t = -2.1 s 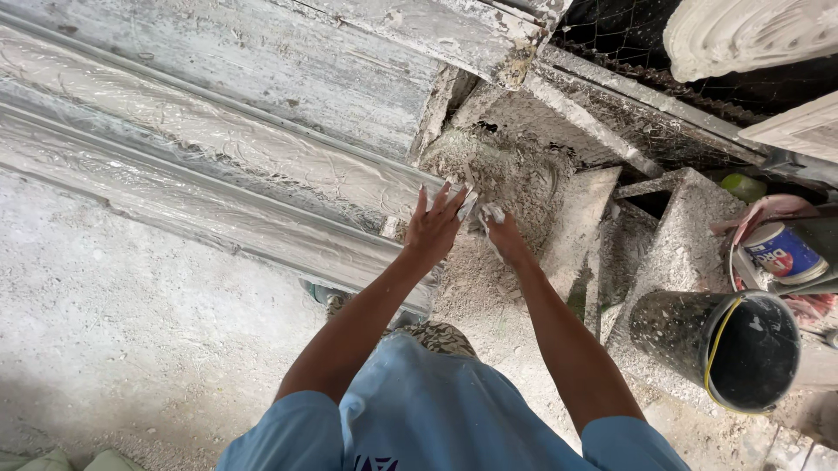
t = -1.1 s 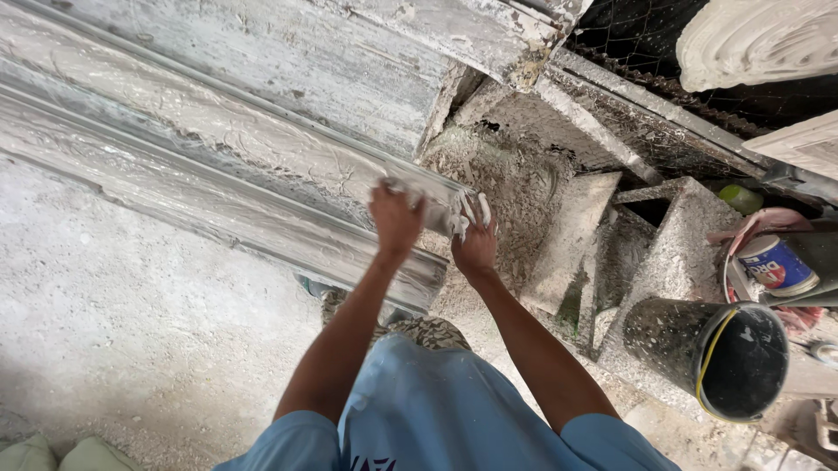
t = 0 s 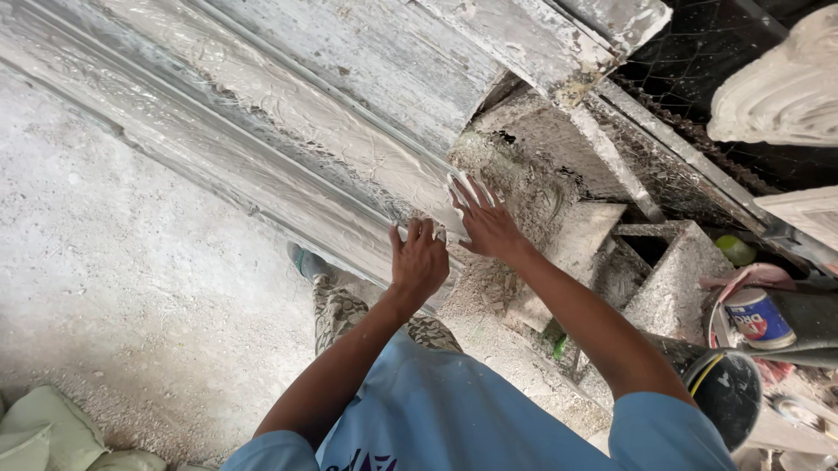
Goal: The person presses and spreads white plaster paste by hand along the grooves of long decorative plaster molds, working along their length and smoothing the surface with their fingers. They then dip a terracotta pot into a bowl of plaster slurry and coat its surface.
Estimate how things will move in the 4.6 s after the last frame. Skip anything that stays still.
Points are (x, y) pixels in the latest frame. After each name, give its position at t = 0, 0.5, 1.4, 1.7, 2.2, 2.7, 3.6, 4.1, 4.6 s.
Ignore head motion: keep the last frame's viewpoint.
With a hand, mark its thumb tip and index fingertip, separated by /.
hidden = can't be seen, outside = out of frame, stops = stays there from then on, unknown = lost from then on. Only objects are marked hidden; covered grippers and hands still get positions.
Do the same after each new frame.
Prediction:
left hand: (440, 250)/(436, 245) (443, 254)/(434, 232) (430, 232)/(416, 226) (428, 239)/(415, 230) (406, 220)/(394, 204) (347, 177)/(336, 162) (259, 118)/(246, 103) (182, 68)/(175, 61) outside
right hand: (460, 246)/(460, 205) (424, 171)/(418, 132) (545, 247)/(534, 230) (490, 239)/(494, 213) (406, 193)/(393, 157) (344, 149)/(327, 109) (238, 84)/(218, 38) (144, 24)/outside outside

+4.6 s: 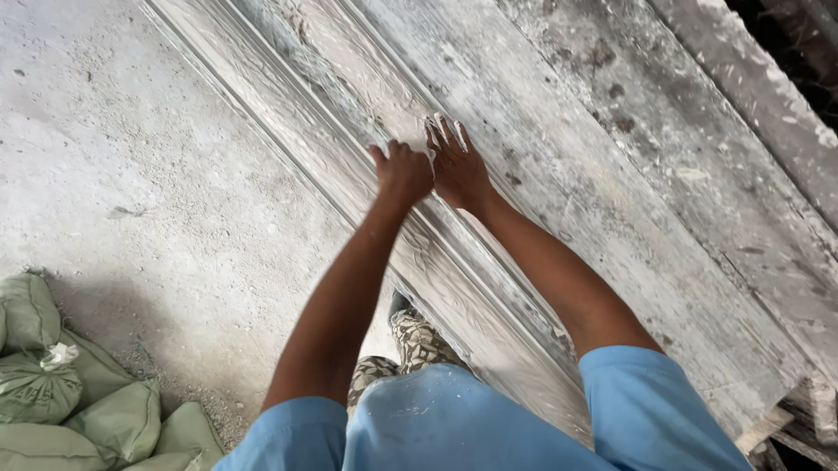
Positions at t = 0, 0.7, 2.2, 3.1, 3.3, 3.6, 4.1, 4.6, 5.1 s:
small plaster-coated scraper: hidden (414, 170) hidden hidden hidden hidden outside outside outside
left hand: (422, 172)/(415, 167) (433, 210)/(424, 198) outside outside outside outside outside outside outside
right hand: (424, 152)/(418, 118) (496, 239)/(489, 204) outside outside outside outside outside outside outside

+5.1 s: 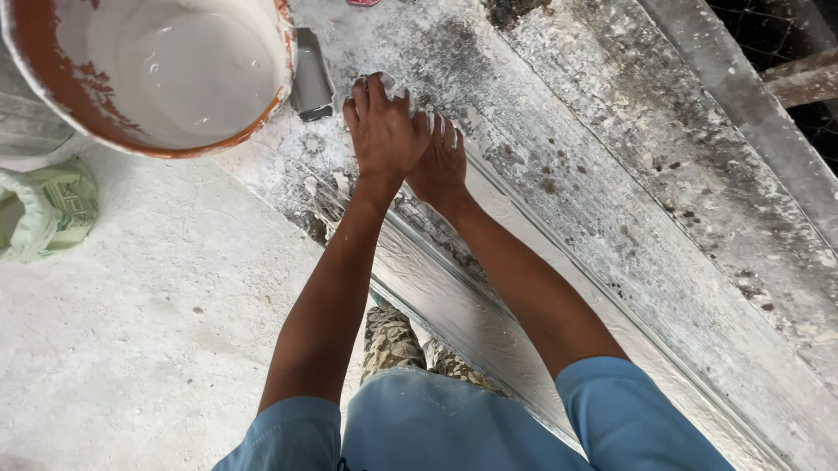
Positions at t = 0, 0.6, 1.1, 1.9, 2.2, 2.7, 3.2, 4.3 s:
small plaster-coated scraper: (393, 89) (467, 162) (628, 347) outside outside outside outside outside
left hand: (423, 109)/(407, 93) (495, 187)/(475, 169) (634, 366)/(630, 351) outside outside outside outside outside
right hand: (389, 145)/(411, 95) (488, 240)/(515, 203) (618, 366)/(640, 336) outside outside outside outside outside/(777, 469)

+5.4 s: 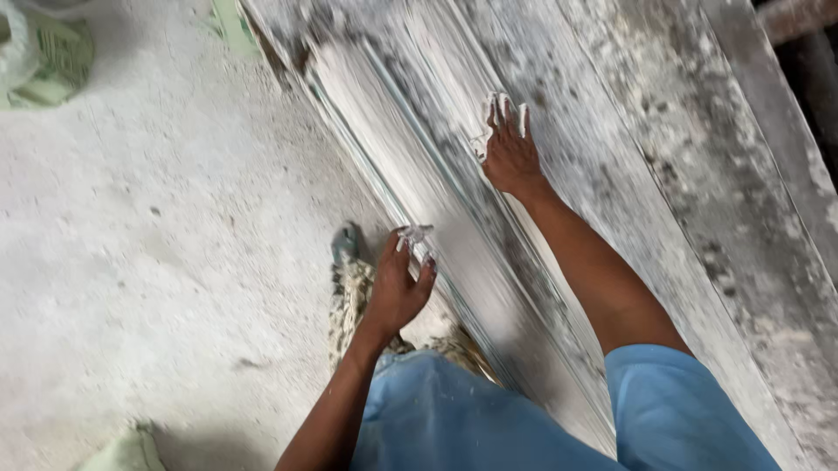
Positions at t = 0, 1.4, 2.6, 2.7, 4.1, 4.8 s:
small plaster-coated scraper: (416, 233) (352, 121) (492, 176) (518, 189) (671, 376) (709, 408)
left hand: (432, 262)/(417, 237) (355, 149)/(358, 128) (480, 203)/(484, 178) (507, 215)/(514, 192) (666, 402)/(664, 365) (698, 433)/(711, 403)
right hand: (474, 151)/(489, 119) (421, 52)/(455, 25) (679, 269)/(643, 264) (662, 282)/(643, 276) outside outside

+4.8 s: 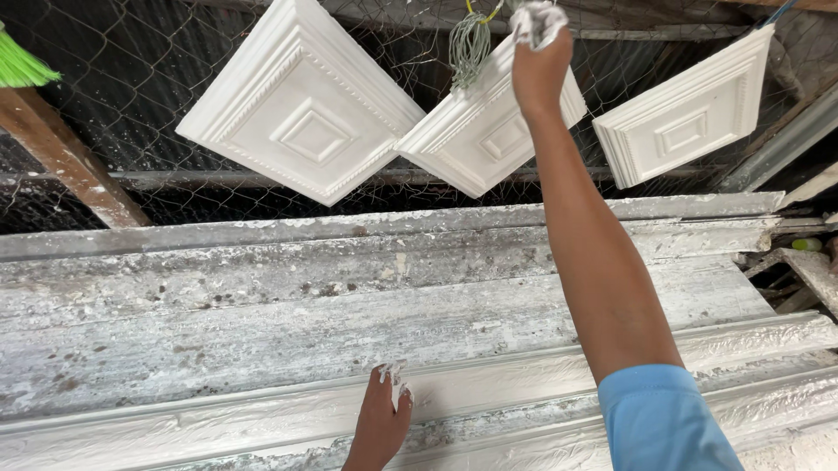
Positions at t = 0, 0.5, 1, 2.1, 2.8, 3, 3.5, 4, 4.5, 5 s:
small plaster-coated scraper: (393, 370) (380, 331) hidden hidden hidden hidden hidden hidden hidden hidden
bent wire loops: hidden (414, 304) (394, 354) (385, 352) (384, 365) (365, 363) (370, 358) (385, 364) (276, 431) outside
left hand: (406, 392)/(394, 364) (394, 353)/(384, 331) (386, 376)/(386, 381) (371, 376)/(369, 375) (368, 381)/(364, 365) (359, 379)/(354, 357) (367, 376)/(360, 351) (373, 386)/(370, 370) (266, 467)/(249, 439) outside
right hand: (521, 21)/outside (427, 308)/(435, 282) (426, 369)/(422, 356) (421, 364)/(427, 345) (418, 363)/(413, 355) (437, 352)/(440, 336) (500, 223)/(497, 207) unknown

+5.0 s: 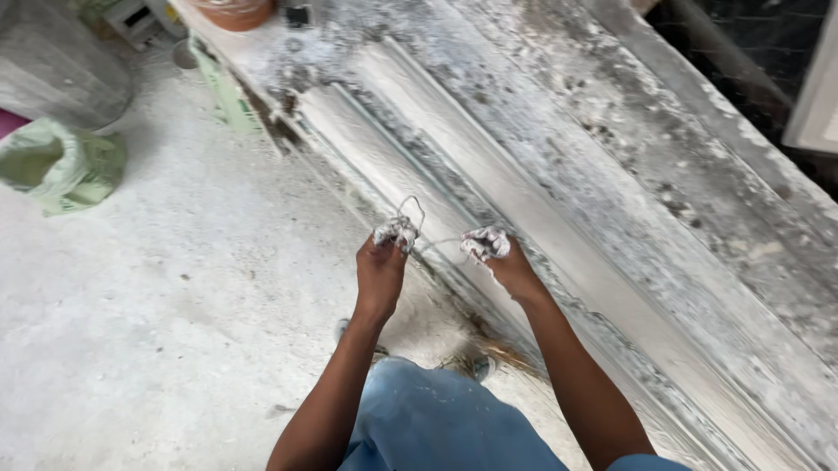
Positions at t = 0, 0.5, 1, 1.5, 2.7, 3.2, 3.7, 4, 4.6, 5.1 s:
bent wire loops: (411, 220) (282, 183) (278, 152) (313, 90) (317, 97) (340, 115) (363, 138) (365, 140) hidden hidden
single wire hook: (446, 242) (437, 137) (388, 66) hidden hidden hidden hidden hidden hidden hidden
left hand: (405, 240)/(407, 223) (290, 194)/(287, 180) (277, 161)/(281, 146) (308, 102)/(309, 93) (307, 84)/(305, 78) (318, 106)/(314, 103) (311, 120)/(312, 111) (314, 153)/(312, 155) (331, 169)/(334, 157) (364, 194)/(364, 184)
right hand: (473, 249)/(470, 239) (434, 136)/(428, 125) (390, 61)/(395, 54) (347, 119)/(348, 105) (320, 110)/(326, 98) (363, 129)/(377, 127) (354, 145)/(367, 141) (357, 146)/(369, 142) (389, 192)/(402, 190) (397, 185)/(401, 168)

